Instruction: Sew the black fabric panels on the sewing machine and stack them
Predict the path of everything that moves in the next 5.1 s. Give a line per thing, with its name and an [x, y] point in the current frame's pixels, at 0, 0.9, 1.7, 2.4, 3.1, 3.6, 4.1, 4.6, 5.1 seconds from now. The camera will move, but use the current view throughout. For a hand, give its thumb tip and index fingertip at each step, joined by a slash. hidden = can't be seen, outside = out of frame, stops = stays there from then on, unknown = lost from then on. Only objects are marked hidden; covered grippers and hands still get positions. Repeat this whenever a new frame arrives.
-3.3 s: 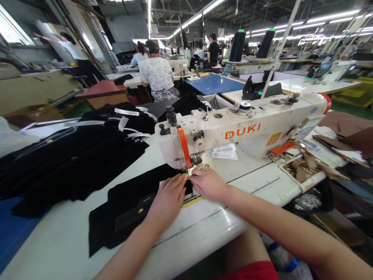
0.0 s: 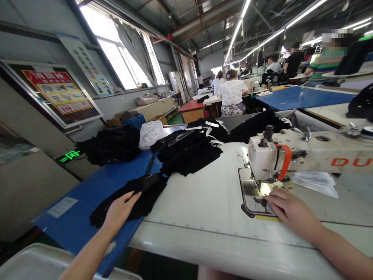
black fabric panel: [131, 199] [208, 199] [215, 198] [221, 199] [216, 199] stops
white label: hidden hidden [315, 178] [301, 196] [241, 191] [247, 187] [250, 188] [250, 186] [253, 189]
left hand: [141, 188]/[140, 191] [241, 211]/[243, 201] [249, 209]/[247, 191] [259, 211]/[264, 193] [238, 192]/[238, 193] [241, 188]/[245, 188] [245, 188]/[247, 189] [246, 186]/[247, 187] [243, 192]/[254, 193]
right hand: [270, 202]/[263, 201] [270, 196]/[263, 196] [317, 185]/[314, 188] [299, 195]/[301, 200] [264, 218]/[258, 210] [258, 218]/[252, 208] [261, 199]/[256, 195] [267, 204]/[269, 206] [260, 213]/[256, 208]

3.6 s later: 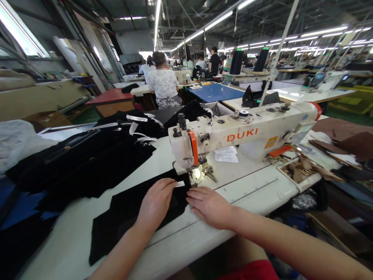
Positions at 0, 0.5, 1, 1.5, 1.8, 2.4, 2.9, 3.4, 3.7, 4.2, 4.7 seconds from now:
black fabric panel: [140, 214] [140, 216] [140, 216] [139, 216] [139, 216] [139, 214] [139, 214] [143, 207] [145, 204] stops
white label: [179, 184] [182, 184] [181, 183] [184, 184] [183, 185] [165, 190] [165, 191] [169, 185] stops
left hand: [172, 189]/[178, 185] [177, 186]/[180, 186] [177, 184]/[180, 183] [176, 191]/[187, 186] [179, 189]/[188, 187] [180, 190]/[188, 187] [186, 195]/[188, 187] [190, 191]/[192, 181] [190, 188]/[192, 178] stops
right hand: [191, 210]/[186, 203] [193, 190]/[189, 187] [198, 192]/[200, 193] [192, 204]/[189, 201] [192, 206]/[189, 204] [193, 206]/[190, 204] [192, 191]/[191, 190] [196, 184]/[196, 184] [196, 181]/[195, 181] [197, 181]/[195, 182] [197, 184]/[196, 184]

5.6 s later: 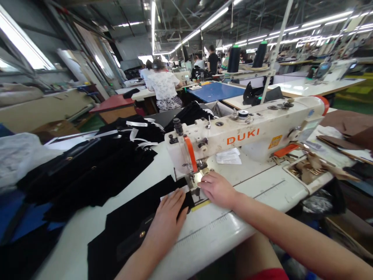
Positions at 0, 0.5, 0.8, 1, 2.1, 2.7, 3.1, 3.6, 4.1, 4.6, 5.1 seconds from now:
black fabric panel: [139, 226] [103, 253] [92, 193] [86, 159] [79, 160] stops
black fabric panel: hidden hidden hidden hidden outside [126, 242] [143, 222] [146, 216] [141, 228] [146, 228] [142, 229]
white label: [175, 194] [155, 217] [143, 156] [136, 123] stops
white label: hidden hidden hidden hidden hidden hidden [225, 154] [226, 154] [202, 195] [183, 195] [185, 192]
left hand: [185, 205]/[187, 190] [89, 268]/[114, 232] unknown
right hand: [201, 186]/[198, 187] [202, 191]/[196, 192] [202, 192]/[196, 193] [203, 190]/[197, 194] [203, 196]/[198, 195] [203, 190]/[198, 192] [231, 160]/[229, 160] [231, 158]/[231, 161] [205, 197]/[207, 200] [198, 208]/[193, 205] [196, 216]/[192, 210]

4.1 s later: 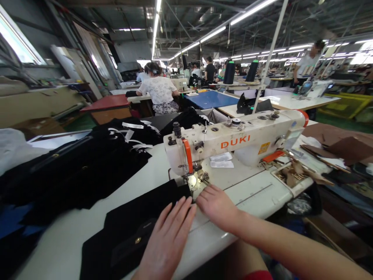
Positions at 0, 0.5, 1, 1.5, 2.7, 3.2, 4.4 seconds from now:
black fabric panel: [135, 230] [139, 231] [135, 232] [135, 228] [134, 228] [135, 227] [140, 213]
white label: [196, 199] [178, 198] [179, 195] [183, 194] [183, 192] [162, 200] [166, 191]
left hand: [183, 223]/[192, 204] [171, 203]/[177, 200] [172, 200]/[180, 198] [177, 201]/[184, 197] [178, 200]/[184, 199] [181, 202]/[184, 197] [187, 197]/[188, 186]
right hand: [199, 201]/[201, 204] [192, 211]/[187, 208] [190, 220]/[186, 214] [191, 219]/[187, 215] [191, 218]/[186, 215] [190, 201]/[188, 199] [192, 190]/[191, 191]

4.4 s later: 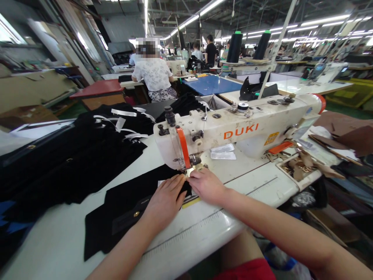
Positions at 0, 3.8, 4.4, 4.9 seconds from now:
black fabric panel: [133, 208] [48, 155] stops
white label: [162, 184] [122, 115] stops
right hand: [190, 184]/[189, 184] [193, 193]/[189, 195] stops

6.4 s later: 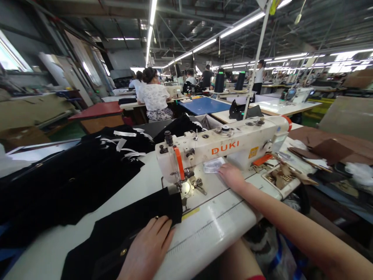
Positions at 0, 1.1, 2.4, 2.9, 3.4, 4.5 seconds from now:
black fabric panel: [125, 239] [125, 243] [124, 246] [124, 246] [123, 246] [129, 232]
white label: [214, 164] [205, 190] [178, 203] [178, 203] [179, 203] [158, 203]
left hand: [172, 232]/[173, 224] [169, 227]/[170, 211] [170, 211]/[177, 206] [172, 211]/[180, 208] [171, 210]/[181, 207] [179, 209]/[183, 197]
right hand: [219, 173]/[220, 176] [208, 191]/[206, 193] [181, 233]/[179, 224] [182, 232]/[179, 225] [182, 232]/[178, 226] [185, 199]/[185, 200]

